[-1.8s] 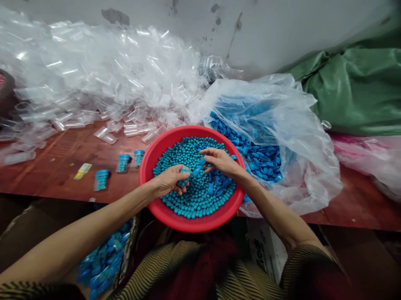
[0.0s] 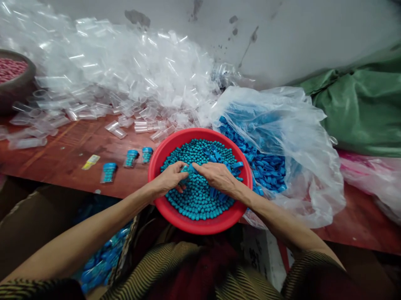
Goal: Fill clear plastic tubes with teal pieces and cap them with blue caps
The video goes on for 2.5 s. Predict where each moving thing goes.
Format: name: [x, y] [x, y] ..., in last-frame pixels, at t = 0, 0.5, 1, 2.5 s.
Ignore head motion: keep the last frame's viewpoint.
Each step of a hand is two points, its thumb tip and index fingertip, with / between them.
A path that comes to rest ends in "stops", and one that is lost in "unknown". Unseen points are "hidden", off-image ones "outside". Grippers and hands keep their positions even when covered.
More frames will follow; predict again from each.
clear plastic tube with teal pieces: [186, 172] [195, 174] [196, 174] [153, 159]
blue plastic cap: [194, 169] [199, 169] [199, 169] [157, 151]
left hand: [193, 174]/[191, 171] [203, 173]/[198, 168] [205, 172]/[201, 165] [160, 156]/[158, 149]
right hand: [203, 173]/[192, 168] [204, 172]/[198, 169] [204, 173]/[198, 172] [196, 185]/[204, 155]

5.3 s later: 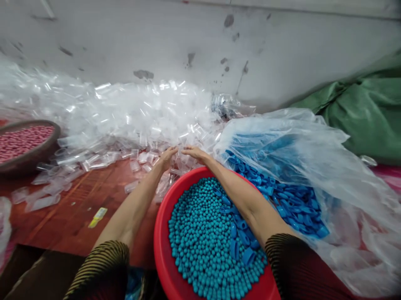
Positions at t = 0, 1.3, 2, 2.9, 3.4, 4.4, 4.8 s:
bunch of empty clear tubes: [178, 160] [203, 194] [200, 189] stops
clear plastic tube with teal pieces: hidden hidden [208, 222] [215, 231] [215, 234] [215, 232] [212, 227]
right hand: [181, 151]/[181, 149] [220, 194]/[214, 191] [228, 215]/[223, 213] [223, 239]/[223, 244] [236, 221]/[233, 222] [223, 242]/[224, 240] [227, 230]/[215, 216]

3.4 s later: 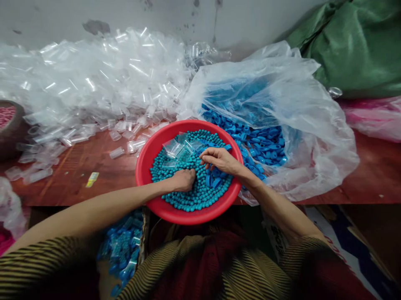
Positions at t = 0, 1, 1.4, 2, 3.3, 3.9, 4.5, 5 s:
clear plastic tube with teal pieces: [192, 177] [184, 170] [182, 167] [181, 168] [181, 164] [181, 164] [182, 164] [183, 166]
blue plastic cap: hidden [197, 171] [190, 163] [185, 163] [188, 158] [195, 160] [188, 158] [189, 159]
left hand: [194, 183]/[195, 179] [190, 178]/[189, 166] [190, 174]/[188, 162] [189, 172]/[188, 156] [185, 168]/[184, 161] [184, 167]/[183, 161] [185, 169]/[183, 152] [187, 171]/[185, 153]
right hand: [200, 158]/[199, 160] [197, 180]/[199, 180] [193, 166]/[183, 159] [190, 166]/[184, 164] [198, 162]/[191, 157] [200, 161]/[194, 161] [193, 160]/[191, 162] [193, 162]/[191, 163]

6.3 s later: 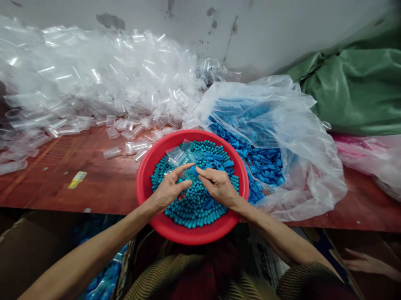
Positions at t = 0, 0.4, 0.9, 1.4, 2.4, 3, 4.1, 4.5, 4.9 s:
clear plastic tube with teal pieces: [189, 176] [191, 180] [192, 178] [192, 179] [190, 183] [191, 183] [188, 182] [189, 182] [189, 186]
blue plastic cap: [194, 171] [199, 177] [199, 172] [199, 175] [197, 177] [199, 179] [196, 178] [197, 178] [197, 182]
left hand: [194, 181]/[192, 163] [194, 185]/[197, 167] [194, 183]/[194, 165] [196, 186]/[194, 166] [197, 187]/[195, 167] [198, 188]/[198, 170] [196, 187]/[197, 171] [196, 187]/[197, 173] [199, 192]/[200, 176]
right hand: [199, 178]/[190, 171] [208, 186]/[195, 178] [204, 175]/[199, 174] [204, 180]/[198, 179] [204, 183]/[197, 182] [209, 177]/[201, 169] [192, 195]/[195, 163] [190, 196]/[195, 163] [193, 199]/[195, 168]

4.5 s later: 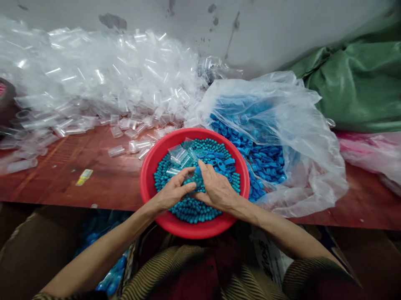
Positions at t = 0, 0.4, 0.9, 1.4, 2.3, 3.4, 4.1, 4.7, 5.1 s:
clear plastic tube with teal pieces: [190, 179] [191, 183] [190, 183] [193, 175] [195, 169] [188, 172] [123, 170] [114, 169] [114, 169]
blue plastic cap: [198, 175] [199, 179] [197, 179] [203, 170] [201, 166] hidden [130, 170] [125, 167] [125, 167]
left hand: [198, 184]/[199, 170] [200, 189]/[201, 173] [202, 188]/[203, 172] [199, 179]/[197, 168] [202, 159]/[205, 170] [190, 165]/[191, 162] [121, 163]/[112, 154] [192, 183]/[194, 175] [197, 183]/[195, 180]
right hand: [192, 192]/[196, 160] [195, 195]/[196, 166] [193, 196]/[193, 173] [202, 179]/[199, 163] [199, 173]/[197, 171] [188, 169]/[181, 172] [193, 185]/[187, 186] [190, 175]/[197, 181] [201, 169]/[202, 174]

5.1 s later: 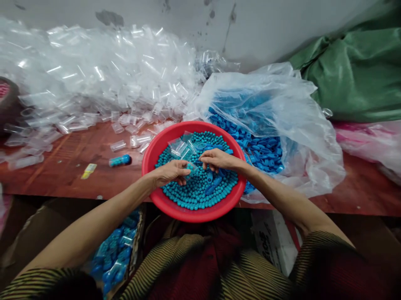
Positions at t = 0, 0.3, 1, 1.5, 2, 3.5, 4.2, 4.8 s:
blue plastic cap: hidden hidden [204, 168] [199, 172] [193, 169] [195, 167] [192, 166] [188, 163]
left hand: [195, 172]/[194, 170] [195, 179]/[190, 176] [196, 170]/[193, 170] [191, 174]/[189, 172] [190, 177]/[191, 171] [197, 177]/[195, 163] [196, 173]/[192, 160] [196, 167]/[191, 161]
right hand: [199, 160]/[200, 165] [209, 170]/[207, 172] [208, 174]/[208, 178] [207, 174]/[206, 177] [196, 167]/[204, 176] [196, 170]/[202, 178] [195, 169]/[191, 166] [195, 170]/[185, 161]

